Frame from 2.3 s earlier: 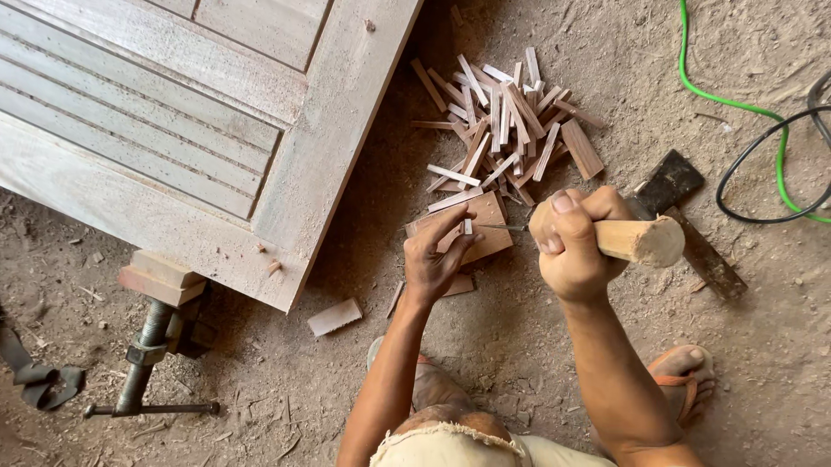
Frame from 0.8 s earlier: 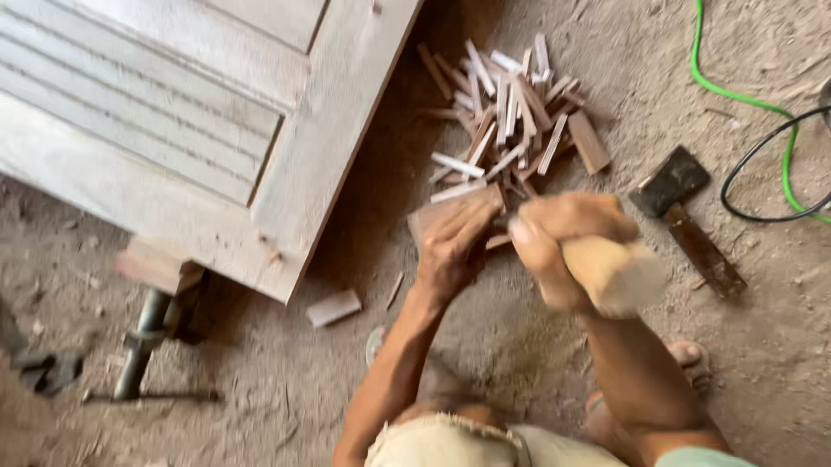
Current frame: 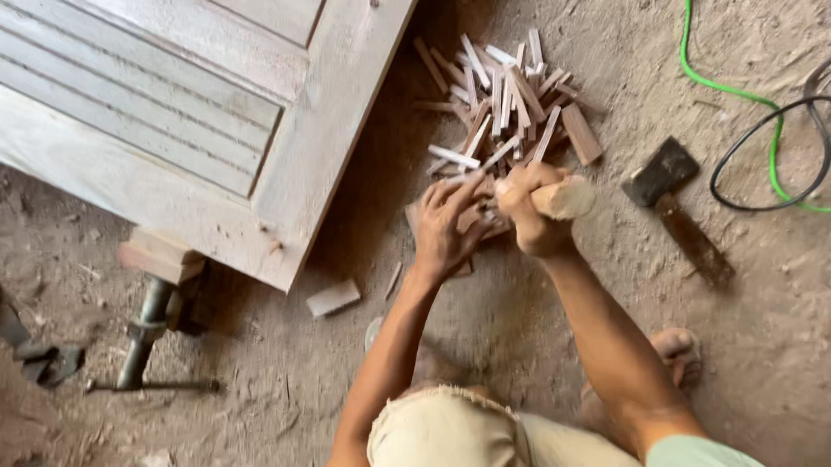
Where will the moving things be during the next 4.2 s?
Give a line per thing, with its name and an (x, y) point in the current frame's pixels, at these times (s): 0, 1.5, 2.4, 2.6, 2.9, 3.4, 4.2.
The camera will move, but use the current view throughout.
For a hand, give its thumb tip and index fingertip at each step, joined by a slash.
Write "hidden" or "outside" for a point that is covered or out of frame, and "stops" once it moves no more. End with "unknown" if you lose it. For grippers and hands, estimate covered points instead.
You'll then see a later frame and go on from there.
wide chisel with wooden handle: (553, 200) (824, 213) (715, 189) (580, 182) (558, 147) (566, 135) (734, 193)
reddish-brown ridged wood block: (580, 134) (618, 136) (571, 155) (526, 153) (484, 181) (499, 227) (548, 247)
left hand: (492, 226)/(483, 184) (580, 173)/(603, 158) (532, 168)/(536, 157) (502, 174)/(499, 160) (477, 209)/(465, 187) (489, 252)/(478, 232) (527, 268)/(526, 243)
right hand: (504, 195)/(510, 209) (796, 165)/(795, 198) (665, 168)/(667, 194) (552, 180)/(554, 199) (552, 153)/(553, 169) (553, 160)/(570, 148) (677, 209)/(678, 192)

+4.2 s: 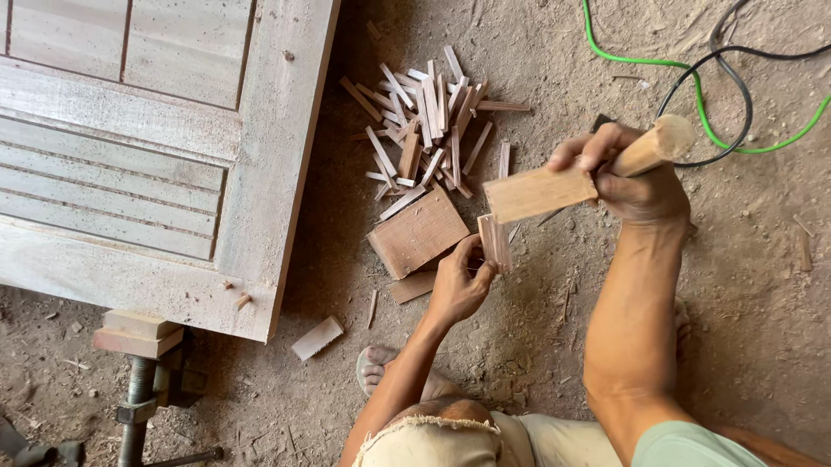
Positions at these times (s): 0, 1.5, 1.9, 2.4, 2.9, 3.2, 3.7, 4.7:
wide chisel with wooden handle: (636, 156) (519, 143) (541, 185) (513, 192) (492, 202) (455, 221) (514, 286) (461, 200)
reddish-brown ridged wood block: (493, 243) (498, 120) stops
light tan flat wood piece: (539, 193) (395, 237) (426, 241) (420, 238) (421, 242) hidden hidden hidden
left hand: (490, 263)/(485, 239) (363, 233)/(375, 209) (449, 250)/(417, 214) (451, 248)/(402, 201) (445, 255)/(406, 206) (438, 248)/(420, 213) (451, 241)/(441, 206) (442, 233)/(430, 199)
right hand: (591, 182)/(586, 167) (471, 141)/(476, 157) (486, 165)/(511, 189) (462, 176)/(484, 194) (438, 191)/(462, 211) (401, 207)/(408, 224) (438, 253)/(458, 266) (435, 180)/(446, 201)

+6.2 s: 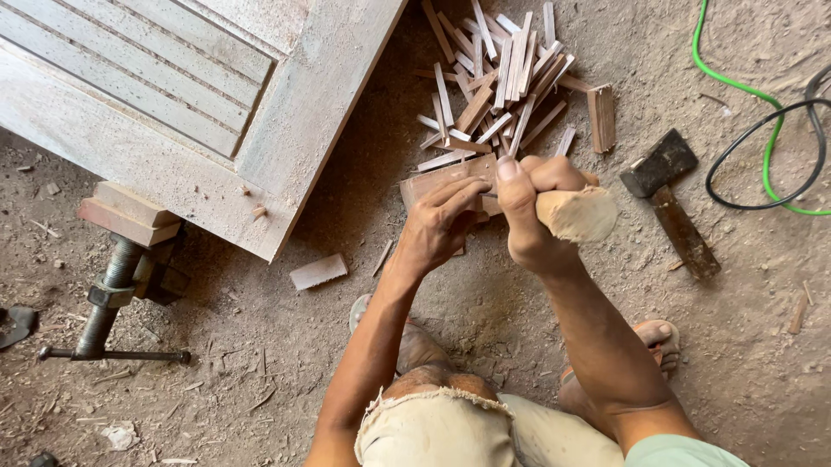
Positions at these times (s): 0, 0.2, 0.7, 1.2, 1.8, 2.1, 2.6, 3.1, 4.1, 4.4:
wide chisel with wooden handle: (561, 211) (591, 298) (543, 232) (536, 202) (583, 154) (635, 192) (618, 196) (562, 225) (622, 281) (589, 261)
light tan flat wood piece: hidden hidden hidden hidden (446, 185) (471, 193) (461, 203) hidden hidden hidden
left hand: (479, 218)/(487, 184) (476, 218)/(484, 191) (474, 226)/(485, 190) (477, 216)/(486, 181) (456, 200)/(455, 170) (472, 204)/(462, 194) (469, 209)/(458, 173) (475, 213)/(474, 186) (493, 219)/(492, 189) (500, 226)/(503, 196)
right hand: (516, 177)/(530, 207) (512, 224)/(526, 242) (498, 214)/(504, 228) (493, 189)/(502, 202) (542, 124)/(546, 149) (584, 155)/(597, 186) (566, 161)/(581, 190) (508, 190)/(528, 217) (524, 235)/(529, 246) (530, 216)/(536, 241)

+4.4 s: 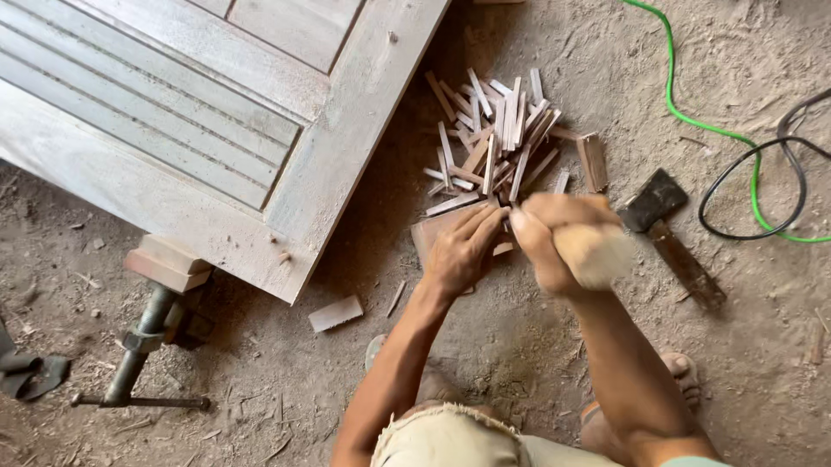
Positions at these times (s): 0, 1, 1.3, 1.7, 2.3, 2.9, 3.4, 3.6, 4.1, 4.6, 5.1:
wide chisel with wooden handle: (583, 248) (495, 189) (508, 203) (551, 187) (642, 188) (655, 190) (615, 226) (604, 223) (585, 219) (565, 237) (568, 246)
light tan flat wood piece: hidden hidden hidden hidden (461, 205) (458, 199) (486, 213) (486, 214) hidden hidden hidden
left hand: (504, 232)/(505, 203) (470, 211)/(471, 184) (465, 206)/(454, 172) (482, 217)/(482, 186) (440, 190)/(441, 170) (443, 201)/(441, 181) (493, 222)/(489, 204) (492, 221)/(490, 203) (494, 220)/(496, 198) (487, 215)/(495, 198) (507, 221)/(506, 197)
right hand: (526, 209)/(532, 232) (466, 185)/(476, 201) (464, 175)/(475, 194) (493, 163)/(508, 196) (611, 145)/(613, 170) (622, 151)/(625, 179) (561, 190)/(579, 216) (550, 190)/(569, 215) (536, 185)/(555, 211) (517, 200)/(532, 227) (531, 227)/(544, 246)

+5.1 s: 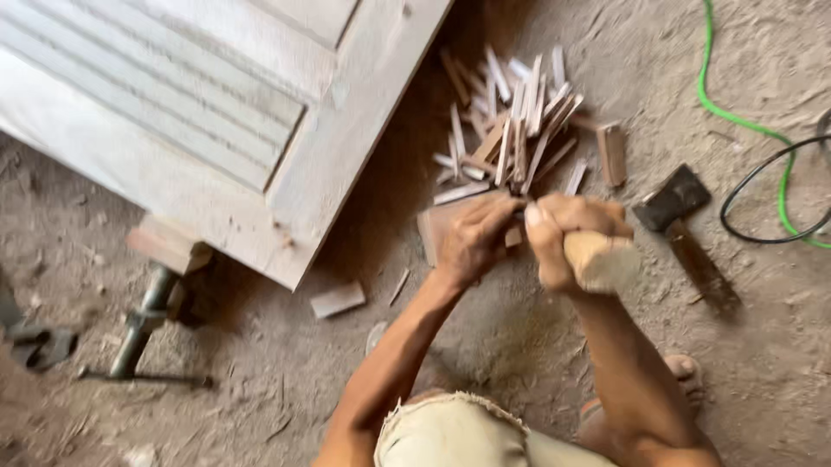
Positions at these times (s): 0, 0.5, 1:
wide chisel with wooden handle: (588, 254) (561, 222) (597, 142)
left hand: (518, 218)/(518, 193) (509, 224)/(506, 180) (497, 185)/(491, 155)
right hand: (550, 231)/(562, 252) (524, 191)/(534, 206) (568, 130)/(572, 140)

